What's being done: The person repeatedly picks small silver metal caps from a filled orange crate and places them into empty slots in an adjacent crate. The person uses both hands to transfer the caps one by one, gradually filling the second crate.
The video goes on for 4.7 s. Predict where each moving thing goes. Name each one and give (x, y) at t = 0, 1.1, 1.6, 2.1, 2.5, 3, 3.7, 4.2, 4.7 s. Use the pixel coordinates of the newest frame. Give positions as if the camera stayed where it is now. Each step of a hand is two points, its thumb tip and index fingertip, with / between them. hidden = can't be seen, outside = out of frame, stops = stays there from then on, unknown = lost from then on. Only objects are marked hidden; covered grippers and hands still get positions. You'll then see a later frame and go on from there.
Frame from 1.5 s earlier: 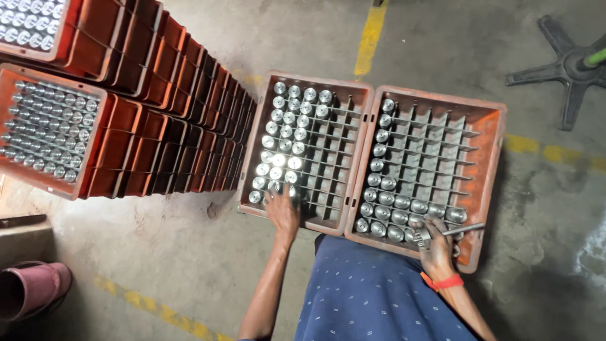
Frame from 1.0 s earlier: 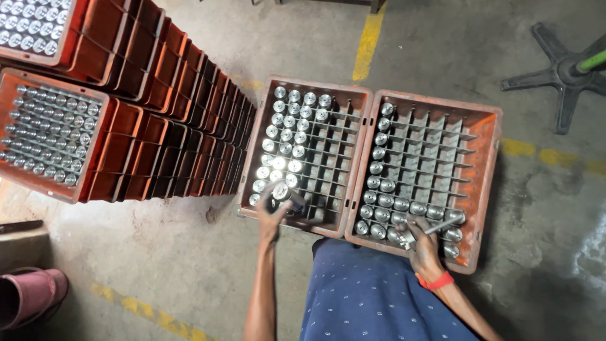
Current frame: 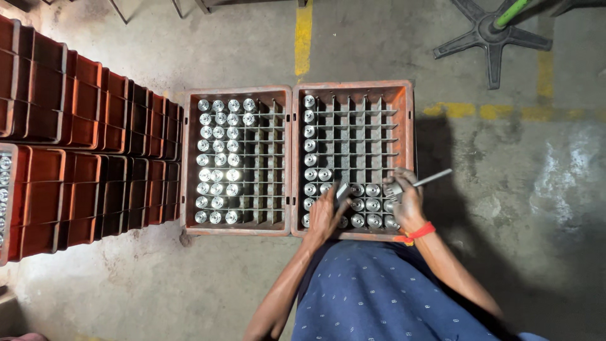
metal chuck tool with long rod: (411, 186) (399, 212) (373, 196) (404, 194) (411, 203) (400, 203) (374, 194) (396, 198) (428, 188)
silver metal cylinder: (341, 192) (342, 175) stops
silver metal cylinder: (232, 217) (233, 217) (342, 217) (359, 209) (358, 175) stops
silver metal cylinder: (232, 189) (232, 189) (232, 189) (232, 189) (232, 189) (238, 189) (338, 216) (376, 216) (378, 196)
left hand: (346, 206)/(339, 183) (243, 223)/(227, 212) (349, 225)/(341, 209) (365, 219)/(354, 201) (336, 200)/(346, 182) (257, 193)/(244, 177) (351, 224)/(345, 209) (380, 234)/(375, 220) (377, 213)/(369, 191)
right hand: (394, 178)/(394, 173) (383, 204)/(380, 200) (356, 190)/(353, 185) (387, 186)/(387, 180) (397, 195)/(397, 189) (386, 196)/(384, 192) (356, 190)/(354, 185) (375, 194)/(373, 189) (413, 177)/(412, 171)

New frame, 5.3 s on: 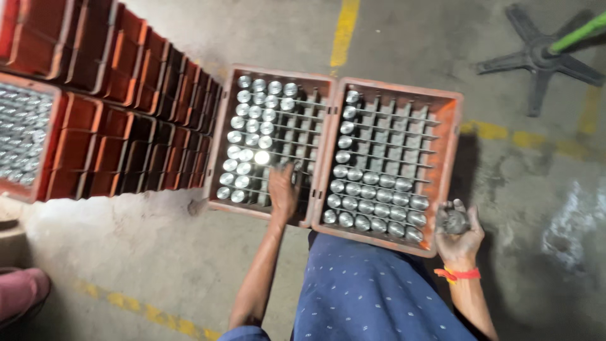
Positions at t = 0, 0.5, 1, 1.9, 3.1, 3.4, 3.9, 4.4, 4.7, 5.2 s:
metal chuck tool with long rod: (455, 223) (414, 221) (393, 199) (449, 213) (392, 201) (387, 211) (431, 197) (434, 223) (430, 219) (409, 214)
silver metal cylinder: (261, 157) (258, 163) (358, 215) (415, 186) (421, 187) stops
silver metal cylinder: (265, 142) (265, 142) (265, 142) (265, 142) (332, 204) (361, 226) (354, 171) (358, 160) stops
silver metal cylinder: (267, 128) (267, 128) (267, 128) (267, 128) (267, 128) (267, 128) (267, 128) (267, 128) (270, 128) (280, 170)
left hand: (299, 183)/(294, 164) (275, 168)/(260, 156) (363, 223)/(358, 204) (385, 204)/(406, 184) (347, 208)/(342, 196) (368, 235)/(365, 219) (351, 179)/(344, 160) (304, 155)/(300, 136) (285, 126)/(272, 116) (296, 166)/(296, 163)
right hand: (469, 207)/(453, 205) (404, 205)/(393, 210) (380, 190)/(371, 195) (445, 197)/(431, 201) (379, 190)/(371, 194) (371, 199)/(362, 211) (420, 183)/(412, 187) (425, 208)/(421, 203) (422, 203)/(416, 204) (397, 202)/(390, 200)

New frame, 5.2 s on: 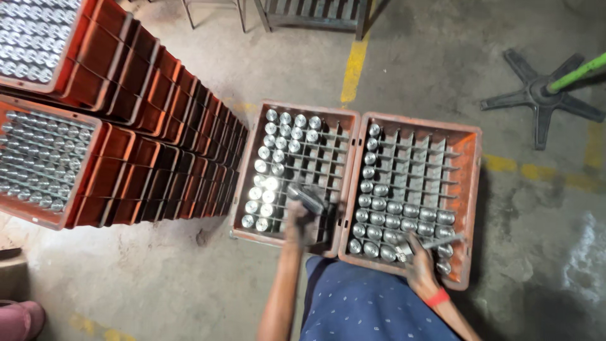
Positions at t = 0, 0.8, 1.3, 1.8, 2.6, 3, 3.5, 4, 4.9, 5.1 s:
metal chuck tool with long rod: (424, 246) (435, 228) (455, 245) (436, 238) (406, 233) (434, 233) (451, 247) (444, 243) (406, 241) (411, 243)
silver metal cylinder: (305, 198) (393, 240) (396, 191) stops
silver metal cylinder: (266, 210) (266, 210) (266, 210) (268, 210) (389, 249) (407, 243) (412, 194) stops
silver metal cylinder: (262, 224) (262, 224) (262, 224) hidden hidden hidden hidden (252, 221) (392, 257) (405, 258)
left hand: (310, 196)/(309, 193) (394, 250)/(377, 230) (361, 218)/(370, 201) (272, 217)/(262, 202) (378, 259)/(372, 239) (394, 254)/(382, 233) (370, 223)/(379, 202) (261, 218)/(256, 211) (384, 272)/(381, 258) (391, 276)/(391, 264)
right hand: (411, 234)/(404, 232) (424, 216)/(413, 221) (443, 231)/(436, 232) (425, 226)/(417, 229) (393, 220)/(382, 230) (422, 220)/(414, 225) (441, 232)/(434, 234) (434, 230)/(426, 233) (391, 227)/(382, 240) (396, 232)/(388, 243)

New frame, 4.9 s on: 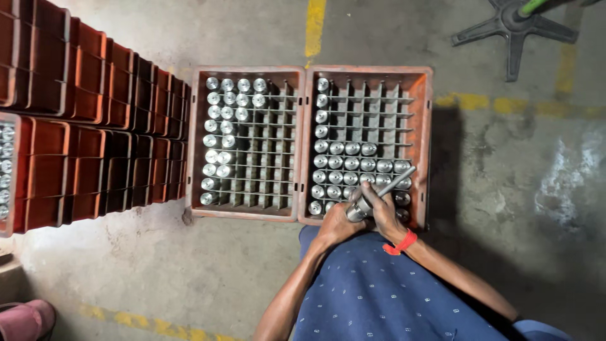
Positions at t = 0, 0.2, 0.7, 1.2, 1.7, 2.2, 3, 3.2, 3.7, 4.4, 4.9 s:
metal chuck tool with long rod: (381, 193) (387, 194) (406, 187) (436, 194) (430, 191) (386, 189) (439, 185) (447, 191) (452, 200) (397, 196) (378, 199)
silver metal cylinder: (356, 213) (367, 213) (385, 201) (386, 150) stops
silver metal cylinder: (208, 184) (208, 184) (208, 184) (208, 184) (216, 182) (282, 193) (379, 178) (397, 152) (407, 151) stops
silver metal cylinder: (206, 198) (206, 198) (206, 198) (206, 198) (206, 198) (206, 198) (206, 198) (206, 198) (212, 197) (230, 200) (358, 212)
left hand: (363, 224)/(360, 212) (370, 227)/(370, 216) (383, 217)/(377, 203) (350, 178)/(355, 160) (226, 185)/(214, 170) (302, 195)/(296, 189) (381, 190)/(372, 168) (375, 170)/(389, 149) (240, 190)/(233, 177) (247, 186)/(233, 185) (363, 226)/(355, 214)
right hand: (365, 182)/(358, 195) (371, 186)/(364, 197) (398, 174)/(387, 184) (433, 179)/(422, 184) (422, 177)/(414, 182) (372, 181)/(365, 187) (435, 169)/(423, 174) (444, 175)/(432, 180) (446, 182)/(437, 187) (385, 188)/(380, 186) (362, 186)/(354, 200)

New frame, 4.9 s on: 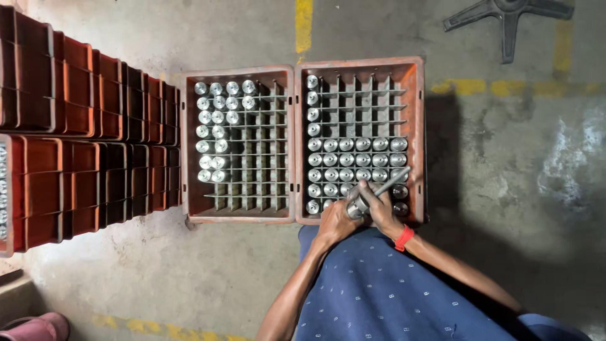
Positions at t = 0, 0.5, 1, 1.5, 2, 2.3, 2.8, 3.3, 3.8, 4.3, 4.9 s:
metal chuck tool with long rod: (378, 192) (431, 177) (434, 193) (403, 191) (380, 175) (380, 189) (433, 178) (437, 190) (402, 191) (377, 175) (406, 147)
silver metal cylinder: (330, 144) (331, 145) (332, 130) stops
silver metal cylinder: (218, 175) (218, 175) (218, 175) (219, 183) (341, 201) (362, 207) (345, 132) (358, 125) stops
silver metal cylinder: (205, 175) (205, 175) (205, 175) (205, 175) (205, 175) (205, 175) (205, 175) (205, 175) (207, 188) (344, 200) (336, 148)
left hand: (365, 221)/(356, 209) (336, 154)/(322, 137) (287, 182)/(280, 161) (246, 182)/(230, 171) (355, 202)/(345, 189) (373, 218)/(364, 205) (335, 147)/(345, 124) (259, 174)/(245, 160) (243, 180)/(226, 174) (354, 205)/(350, 191) (343, 151)/(332, 137)
right hand: (361, 181)/(355, 195) (423, 162)/(412, 169) (436, 175)/(423, 178) (389, 179)/(381, 184) (360, 169)/(356, 165) (363, 182)/(359, 177) (418, 167)/(415, 160) (443, 171)/(433, 171) (390, 179)/(381, 183) (361, 169)/(358, 164) (390, 135)/(381, 133)

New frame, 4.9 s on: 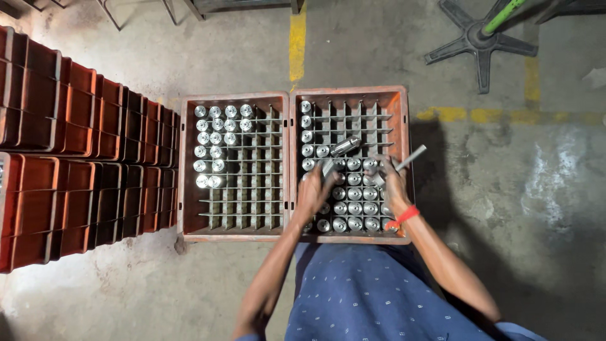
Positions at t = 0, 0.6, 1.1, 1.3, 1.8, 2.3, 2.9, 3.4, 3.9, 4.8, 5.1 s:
metal chuck tool with long rod: (395, 170) (377, 142) (391, 195) (375, 204) (373, 198) (372, 205) (407, 196) (416, 203) (388, 203) (382, 200) (425, 185)
silver metal cylinder: (329, 169) (324, 137) (324, 137) (324, 137) (324, 137) (324, 137) (324, 137) (324, 137) (324, 137) (324, 137) hidden
silver metal cylinder: (215, 181) (215, 181) (215, 181) (221, 181) (298, 201) (353, 221) (336, 136) stops
silver metal cylinder: (202, 181) (202, 181) (202, 181) (202, 181) (202, 181) (202, 181) (202, 181) (202, 181) (236, 193) (362, 217) (326, 146)
left hand: (335, 173)/(324, 160) (315, 157)/(317, 140) (241, 187)/(230, 177) (244, 183)/(232, 168) (321, 200)/(313, 196) (363, 235)/(355, 220) (328, 153)/(337, 132) (230, 179)/(212, 171) (270, 185)/(266, 187) (371, 234)/(367, 221) (334, 154)/(321, 139)
right hand: (380, 158)/(371, 156) (365, 139)/(364, 134) (387, 179)/(378, 189) (363, 201)/(358, 209) (355, 191)/(352, 185) (354, 199)/(350, 193) (396, 185)/(396, 179) (401, 192)/(401, 186) (371, 199)/(369, 191) (367, 193)/(365, 187) (409, 172)/(409, 166)

